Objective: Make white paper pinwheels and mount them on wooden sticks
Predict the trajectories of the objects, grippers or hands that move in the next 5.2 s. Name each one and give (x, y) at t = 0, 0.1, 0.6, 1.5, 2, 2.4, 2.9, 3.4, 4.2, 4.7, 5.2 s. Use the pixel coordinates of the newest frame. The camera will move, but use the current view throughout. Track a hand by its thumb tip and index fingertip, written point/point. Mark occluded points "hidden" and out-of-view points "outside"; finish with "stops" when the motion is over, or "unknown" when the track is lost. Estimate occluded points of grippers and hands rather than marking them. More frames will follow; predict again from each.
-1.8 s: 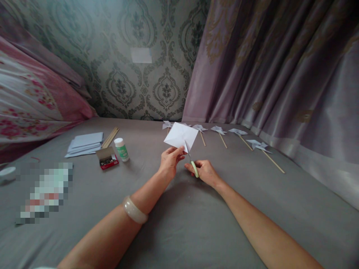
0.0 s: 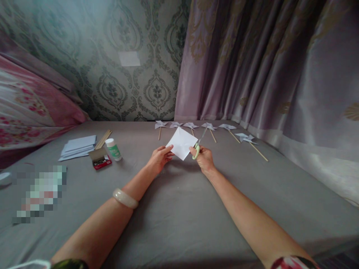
white paper square: (182, 143) (183, 142) (178, 137) (168, 131) (168, 131) (168, 132) (167, 131) (167, 131) (166, 131) (170, 131) (170, 132)
green-handled scissors: (199, 145) (199, 145) (198, 145) (180, 160) (179, 160) (180, 159) (180, 159) stops
right hand: (189, 148)/(193, 152) (189, 146)/(194, 151) (188, 146)/(190, 152) (172, 164)/(179, 173) (171, 163)/(179, 172) (171, 164)/(181, 172) (171, 163)/(181, 171) (171, 163)/(181, 171) (172, 163)/(181, 170) (172, 161)/(181, 169) (173, 161)/(182, 169)

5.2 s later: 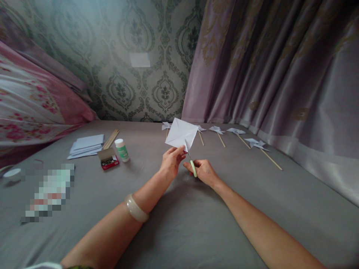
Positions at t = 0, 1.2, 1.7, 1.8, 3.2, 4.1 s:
white paper square: (182, 134) (182, 135) (169, 135) (168, 137) (185, 145) (182, 158)
green-handled scissors: (191, 161) (191, 161) (199, 162) (205, 163) (233, 162) (234, 161)
left hand: (187, 146)/(182, 150) (186, 147)/(181, 149) (174, 144)/(169, 145) (173, 145)/(168, 146) (180, 155)/(181, 152) (177, 162)/(175, 165)
right hand: (183, 165)/(191, 174) (183, 164)/(191, 173) (195, 172)/(207, 176) (201, 172)/(213, 176) (236, 166)/(237, 163) (188, 163)/(185, 161)

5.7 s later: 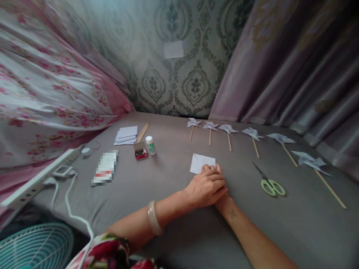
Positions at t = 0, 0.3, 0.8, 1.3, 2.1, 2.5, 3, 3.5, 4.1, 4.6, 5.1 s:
green and white glue stick: (151, 146) (151, 146) (150, 145) (158, 144) (203, 158) (209, 157) (226, 152) (210, 156) (208, 156) (208, 157) (216, 155)
left hand: (227, 191)/(225, 189) (187, 157)/(186, 160) (152, 145)/(145, 143) (161, 145)/(157, 142) (206, 164)/(207, 156) (209, 160)/(208, 152) (198, 167)/(201, 170) (198, 171)/(200, 176) stops

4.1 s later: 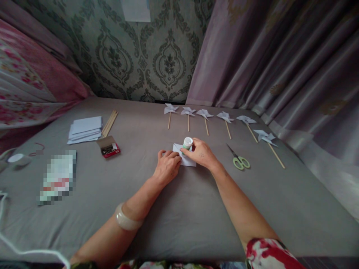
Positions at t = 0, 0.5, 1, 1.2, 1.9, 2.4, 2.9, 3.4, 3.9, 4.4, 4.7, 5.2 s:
green and white glue stick: (187, 145) (187, 145) (195, 142) (193, 145) (188, 145) (188, 146) (188, 145) (188, 145) (189, 145) (187, 143) stops
left hand: (180, 162)/(182, 163) (179, 162)/(182, 163) (179, 162)/(182, 163) (179, 162)/(182, 163) (179, 160)/(182, 143) (181, 160)/(181, 146) (181, 160)/(181, 148) stops
right hand: (182, 149)/(186, 148) (184, 149)/(185, 150) (190, 145)/(191, 146) (189, 147)/(189, 147) (183, 149)/(187, 150) (182, 150)/(184, 150) (183, 150)/(185, 150) (183, 150)/(184, 149) (183, 149)/(185, 149) (182, 148)/(185, 148) (184, 149)/(186, 150) (181, 149)/(183, 150)

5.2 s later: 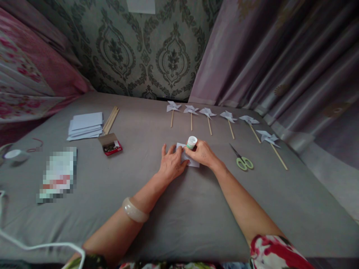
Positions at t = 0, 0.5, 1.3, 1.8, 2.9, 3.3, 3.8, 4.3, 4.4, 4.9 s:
white paper square: (187, 155) (187, 155) (187, 155) (187, 155) (187, 155) (187, 155) (187, 155) (190, 156) (190, 156) (192, 149)
green and white glue stick: (191, 143) (192, 143) (193, 145) (192, 145) (207, 138) (212, 138) (203, 140) (209, 138) (210, 137) (227, 130)
left hand: (187, 161)/(184, 150) (187, 161)/(184, 150) (187, 162)/(184, 150) (187, 161)/(184, 150) (185, 160)/(184, 145) (178, 155)/(176, 150) (180, 155)/(177, 153) (182, 158)/(177, 154) (182, 157)/(179, 152) (185, 147)/(182, 148)
right hand: (185, 148)/(187, 149) (185, 148)/(187, 149) (188, 150)/(189, 151) (187, 150)/(187, 151) (203, 135)/(204, 138) (211, 131)/(212, 137) (199, 135)/(202, 140) (208, 131)/(208, 137) (209, 130)/(209, 136) (230, 122)/(227, 126)

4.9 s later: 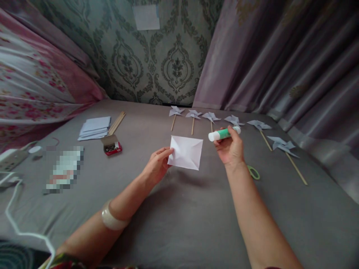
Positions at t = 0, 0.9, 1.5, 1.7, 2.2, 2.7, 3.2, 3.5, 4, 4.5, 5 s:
white paper square: (185, 152) (181, 152) (181, 161) stops
green and white glue stick: (224, 134) (221, 134) (190, 148) (185, 150) (182, 151) (184, 150) (184, 151) (184, 150) (204, 141) (179, 140) (171, 145)
left hand: (175, 150)/(175, 151) (171, 151)/(170, 151) (174, 160)/(173, 156) (178, 167)/(176, 165) (179, 168)/(176, 166) (179, 168)/(176, 167) (178, 168)/(176, 167) (178, 167)/(175, 167) (178, 166)/(176, 166) (176, 152)/(173, 143) (174, 152)/(172, 146)
right hand: (227, 125)/(224, 130) (224, 125)/(222, 131) (182, 148)/(186, 148) (178, 153)/(182, 152) (177, 156)/(178, 153) (177, 155)/(181, 152) (179, 158)/(179, 152) (176, 155)/(182, 151) (202, 133)/(204, 139) (187, 136)/(186, 141) (181, 143)/(178, 152)

